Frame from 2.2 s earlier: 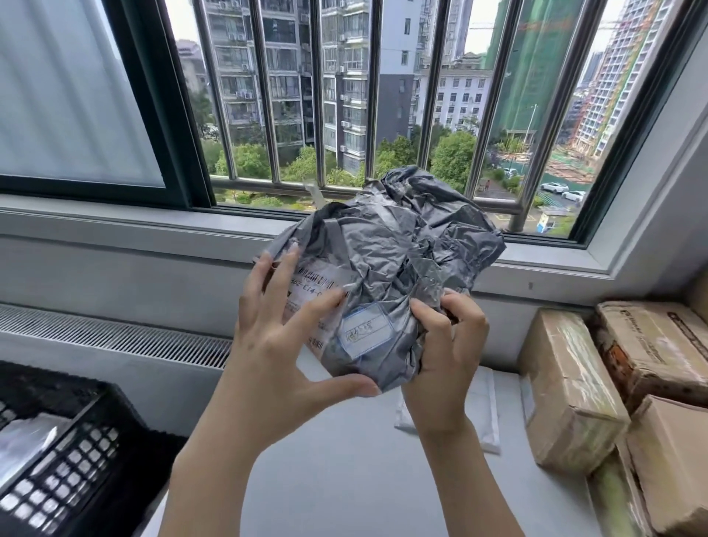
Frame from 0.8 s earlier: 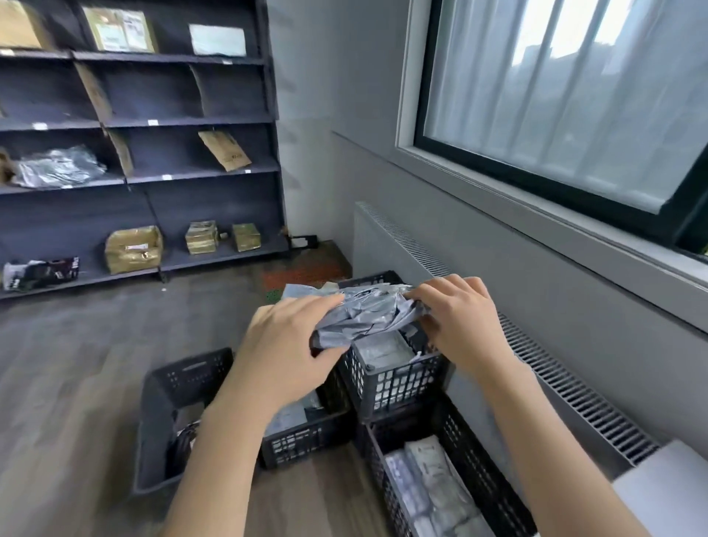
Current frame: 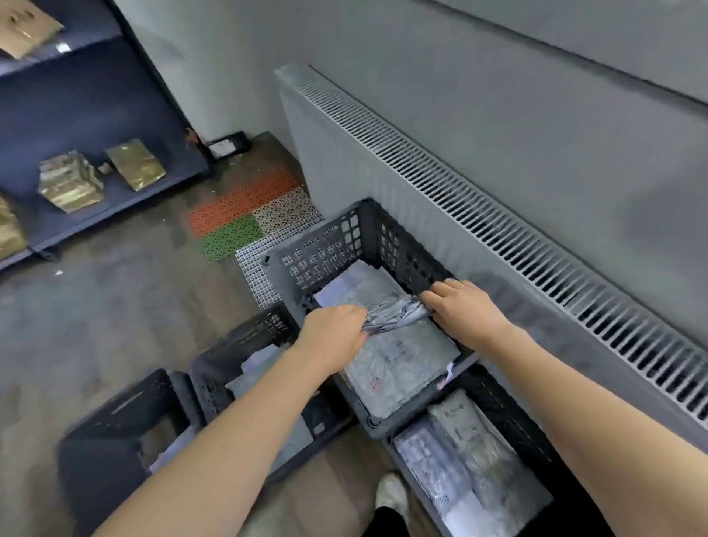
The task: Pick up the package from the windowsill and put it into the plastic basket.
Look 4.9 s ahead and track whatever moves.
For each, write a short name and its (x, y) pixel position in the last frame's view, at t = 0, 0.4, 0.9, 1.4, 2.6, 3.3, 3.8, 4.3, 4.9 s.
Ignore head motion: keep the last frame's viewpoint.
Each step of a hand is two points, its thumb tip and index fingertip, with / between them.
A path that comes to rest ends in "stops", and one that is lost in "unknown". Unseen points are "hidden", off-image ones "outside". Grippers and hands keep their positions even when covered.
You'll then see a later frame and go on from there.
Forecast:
crumpled gray plastic package: (393, 313) (388, 324) (392, 366) (395, 369) (389, 371) (389, 371) hidden hidden hidden
left hand: (367, 326)/(359, 322) (360, 347)/(365, 330) (385, 403)/(393, 383) (380, 396)/(378, 352) (365, 366)/(367, 333) outside unknown
right hand: (441, 316)/(429, 305) (424, 319)/(408, 315) (432, 368)/(417, 365) (421, 380)/(397, 338) (430, 352)/(427, 328) unknown

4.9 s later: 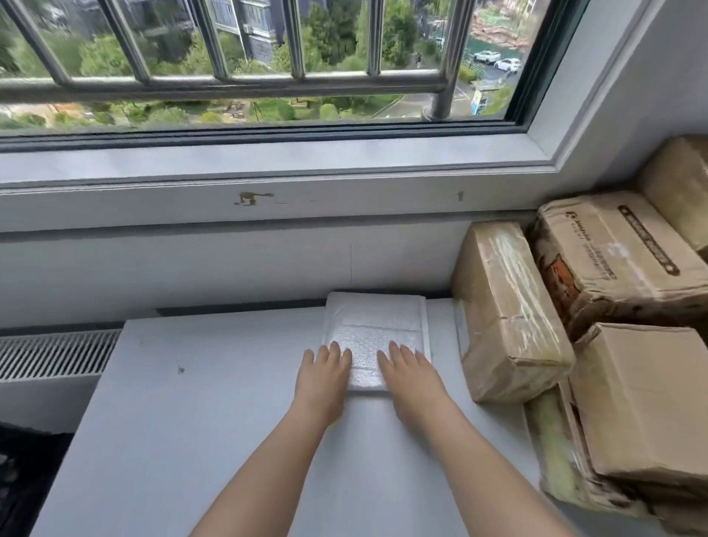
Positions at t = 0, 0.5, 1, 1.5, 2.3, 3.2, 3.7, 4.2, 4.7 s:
white bubble mailer: (376, 338) (379, 337) (323, 351) (279, 346) hidden hidden hidden outside outside
left hand: (331, 379)/(343, 343) (325, 391)/(338, 371) (232, 433)/(260, 390) (71, 381)/(137, 327) unknown
right hand: (402, 383)/(381, 339) (423, 378)/(400, 358) (423, 395)/(382, 343) (391, 455)/(325, 383) unknown

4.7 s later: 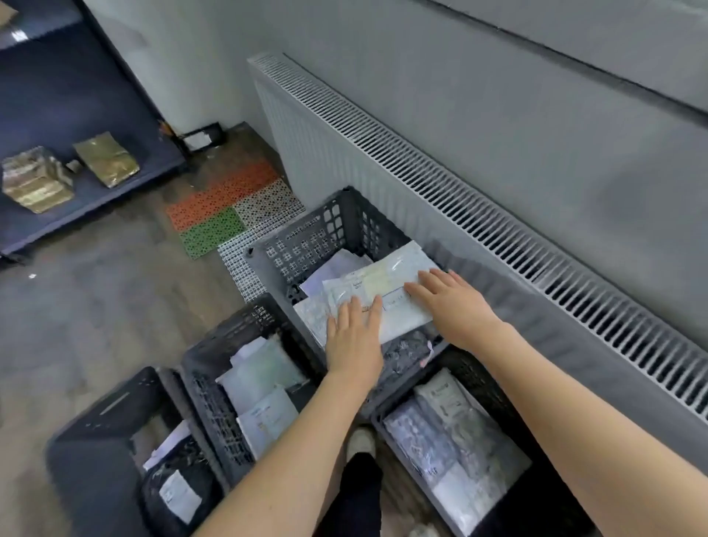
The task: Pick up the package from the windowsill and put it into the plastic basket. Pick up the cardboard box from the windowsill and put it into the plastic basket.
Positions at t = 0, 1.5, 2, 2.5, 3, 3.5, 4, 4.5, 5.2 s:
white bubble mailer: (382, 291) (373, 348) (377, 352) (377, 352) hidden hidden hidden hidden hidden
left hand: (372, 341)/(374, 288) (359, 379)/(364, 346) (357, 385)/(370, 361) (389, 333)/(401, 297) unknown
right hand: (436, 306)/(406, 274) (397, 362)/(378, 333) (397, 367)/(393, 347) (429, 332)/(430, 291) unknown

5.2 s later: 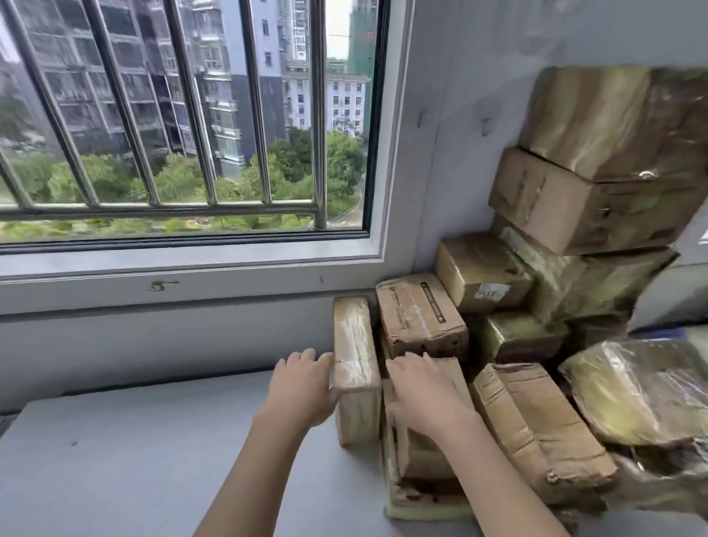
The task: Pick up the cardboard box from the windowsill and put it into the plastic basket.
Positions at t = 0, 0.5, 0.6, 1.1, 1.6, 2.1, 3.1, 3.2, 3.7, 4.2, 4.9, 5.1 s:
flat taped cardboard box: (356, 368) (353, 357) (350, 362) (269, 377) (211, 325) (216, 332) (157, 223) (141, 235) hidden hidden hidden hidden
left hand: (343, 378)/(332, 348) (384, 380)/(342, 350) (369, 383)/(336, 356) (228, 442)/(227, 363) (101, 354)/(133, 263) (162, 427)/(68, 307) (88, 344)/outside (73, 358)/outside unknown
right hand: (390, 397)/(387, 371) (392, 377)/(389, 339) (391, 378)/(387, 340) (327, 383)/(322, 318) (270, 352)/(253, 272) (264, 294)/(239, 239) (224, 336)/(293, 196) (213, 350)/(274, 206) unknown

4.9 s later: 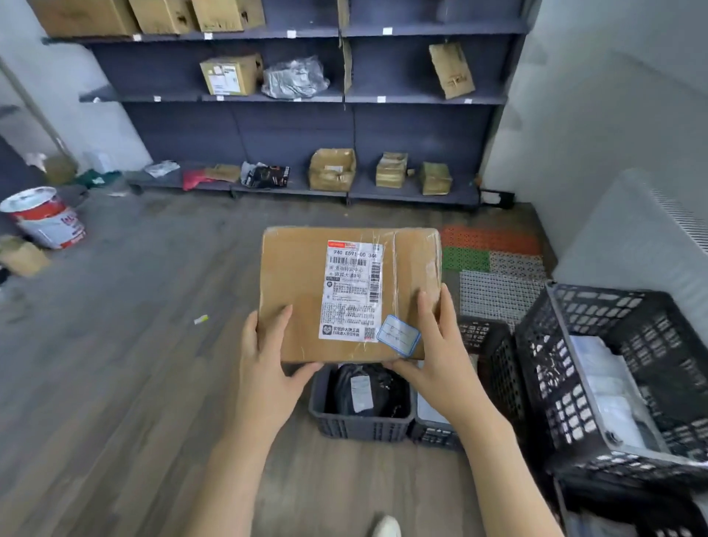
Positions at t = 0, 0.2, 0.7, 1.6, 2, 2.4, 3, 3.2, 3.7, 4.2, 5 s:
flat taped cardboard box: (350, 295) (359, 287) (363, 304) (366, 339) (366, 344) stops
left hand: (318, 361)/(286, 304) (333, 339)/(307, 290) (346, 330)/(330, 300) (355, 354)/(347, 337) (354, 361)/(347, 343) (355, 360)/(351, 342) (364, 359)/(362, 348) (365, 363)/(361, 352) (360, 325)/(359, 310) (399, 238)/(389, 202) unknown
right hand: (385, 356)/(423, 283) (387, 336)/(418, 275) (380, 335)/(399, 297) (382, 355)/(382, 338) (385, 363)/(382, 344) (378, 356)/(381, 344) (376, 355)/(381, 345) (377, 361)/(381, 352) (386, 334)/(393, 318) (423, 251)/(440, 211) unknown

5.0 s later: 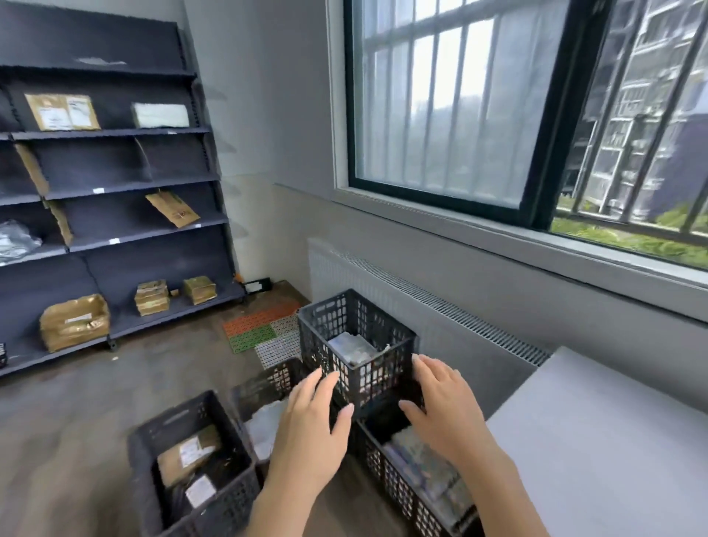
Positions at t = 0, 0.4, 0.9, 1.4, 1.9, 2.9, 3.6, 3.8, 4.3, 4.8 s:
left hand: (350, 391)/(336, 354) (642, 454)/(605, 408) outside outside outside outside outside outside outside outside
right hand: (399, 390)/(410, 344) outside outside outside outside outside outside outside outside outside

